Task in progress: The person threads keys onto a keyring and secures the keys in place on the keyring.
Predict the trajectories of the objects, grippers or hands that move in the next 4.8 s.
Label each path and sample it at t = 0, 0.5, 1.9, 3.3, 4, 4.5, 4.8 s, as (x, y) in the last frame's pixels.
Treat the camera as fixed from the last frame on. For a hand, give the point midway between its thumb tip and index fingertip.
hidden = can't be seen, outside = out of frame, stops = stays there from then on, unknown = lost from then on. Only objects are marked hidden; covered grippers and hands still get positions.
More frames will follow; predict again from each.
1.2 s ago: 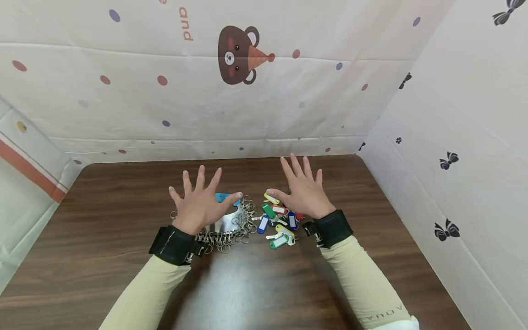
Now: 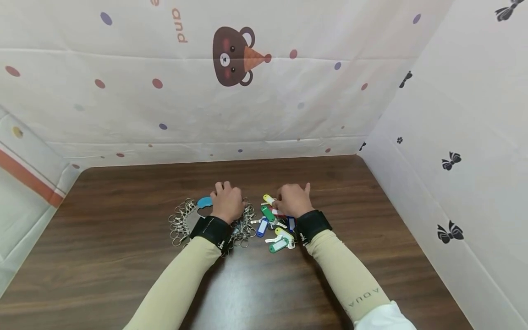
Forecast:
key with yellow tag: (270, 200) (271, 207) (265, 211) (252, 218) stops
right hand: (277, 205) (279, 203) (258, 202) (247, 210) stops

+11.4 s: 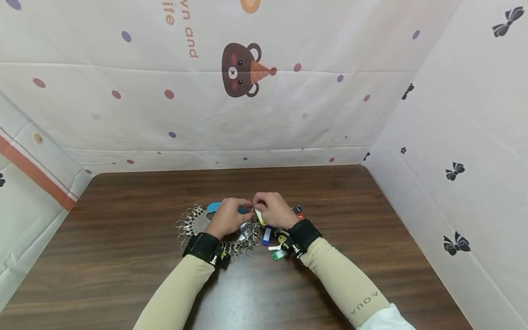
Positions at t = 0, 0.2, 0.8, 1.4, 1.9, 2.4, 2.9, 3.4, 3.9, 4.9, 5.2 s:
key with yellow tag: (260, 217) (259, 217) (260, 218) (260, 218) (260, 219) (261, 218) (261, 218) (261, 218) (261, 217) (267, 215) (269, 206)
right hand: (256, 209) (255, 209) (255, 210) (256, 211) (257, 212) (257, 209) (258, 211) (258, 211) (258, 211) (261, 210) (266, 206)

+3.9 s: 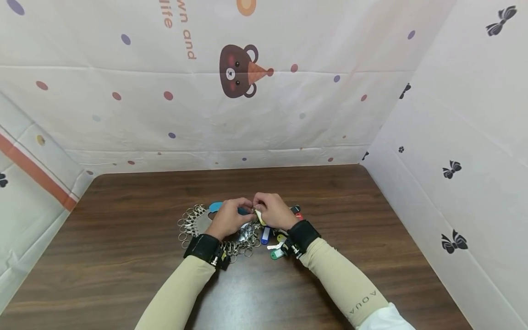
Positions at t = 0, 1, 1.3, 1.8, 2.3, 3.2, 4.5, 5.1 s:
key with yellow tag: (260, 216) (266, 214) (267, 205) (259, 197) (264, 200) stops
left hand: (257, 214) (254, 215) (251, 217) (253, 222) (261, 221) (257, 213) (259, 214) (262, 224)
right hand: (256, 210) (260, 209) (264, 205) (259, 194) (275, 199) (281, 214) (273, 211) (274, 214)

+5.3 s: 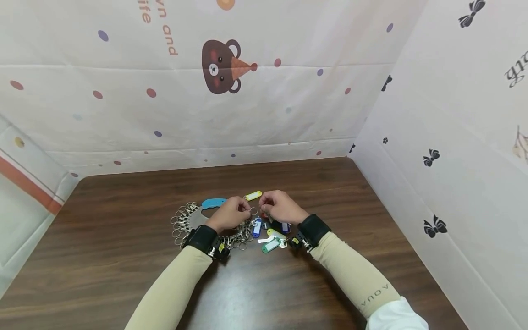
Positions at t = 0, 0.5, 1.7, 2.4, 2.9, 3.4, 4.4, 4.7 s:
right hand: (262, 209) (258, 213) (253, 211) stops

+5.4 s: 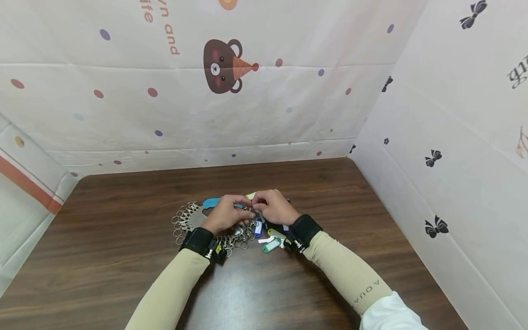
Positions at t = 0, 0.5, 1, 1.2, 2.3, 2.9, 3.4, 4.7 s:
key with green tag: (259, 215) (259, 216) (259, 216) (259, 216) (259, 215) (259, 215) (260, 216) (263, 197)
left hand: (256, 213) (257, 214) (256, 213) (257, 214) (256, 213) (256, 212) (256, 212) (243, 208)
right hand: (254, 208) (255, 209) (254, 209) (254, 209) (253, 208) (253, 208) (253, 209) (267, 191)

